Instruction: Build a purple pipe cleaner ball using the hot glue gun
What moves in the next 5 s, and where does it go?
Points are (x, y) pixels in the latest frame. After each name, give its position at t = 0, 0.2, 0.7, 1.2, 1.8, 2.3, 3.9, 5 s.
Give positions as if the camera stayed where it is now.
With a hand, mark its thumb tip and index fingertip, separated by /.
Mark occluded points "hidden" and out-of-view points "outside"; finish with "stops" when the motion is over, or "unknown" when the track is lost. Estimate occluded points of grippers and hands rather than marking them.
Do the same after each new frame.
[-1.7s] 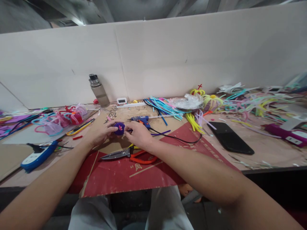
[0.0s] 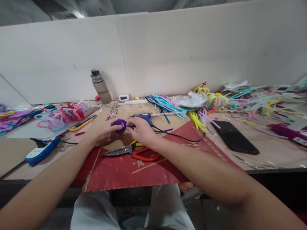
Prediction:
purple pipe cleaner ball: (121, 126) (121, 127) (121, 130) (121, 130) (120, 124) (119, 122) (111, 118) (109, 118)
blue hot glue gun: (143, 117) (143, 117) (143, 117) (143, 117) (143, 117) (143, 117) (139, 107) (131, 103)
left hand: (123, 127)/(126, 123) (124, 129)/(126, 125) (124, 132)/(129, 126) (123, 133)/(129, 125) (121, 125)/(123, 120) (118, 122)/(122, 117) (109, 119)/(114, 112) (109, 117)/(113, 113)
right hand: (128, 128)/(126, 128) (127, 128)/(127, 129) (127, 129)/(127, 127) (127, 129)/(125, 125) (128, 125)/(127, 127) (128, 125)/(127, 127) (144, 115)/(144, 112) (133, 114)/(132, 112)

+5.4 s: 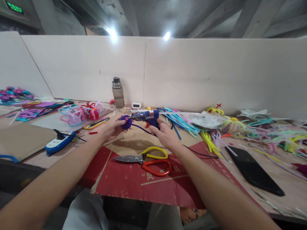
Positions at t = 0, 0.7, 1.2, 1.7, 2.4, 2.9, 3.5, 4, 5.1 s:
blue hot glue gun: (149, 116) (148, 117) (147, 117) (147, 117) (150, 116) (149, 116) (150, 116) (149, 116) (151, 127)
right hand: (149, 126)/(147, 123) (149, 126)/(146, 120) (149, 126)/(146, 121) (149, 126)/(147, 120) (151, 125)/(148, 122) (150, 125)/(147, 119) (150, 125)/(148, 118) (150, 125)/(148, 117) (152, 131)/(153, 132)

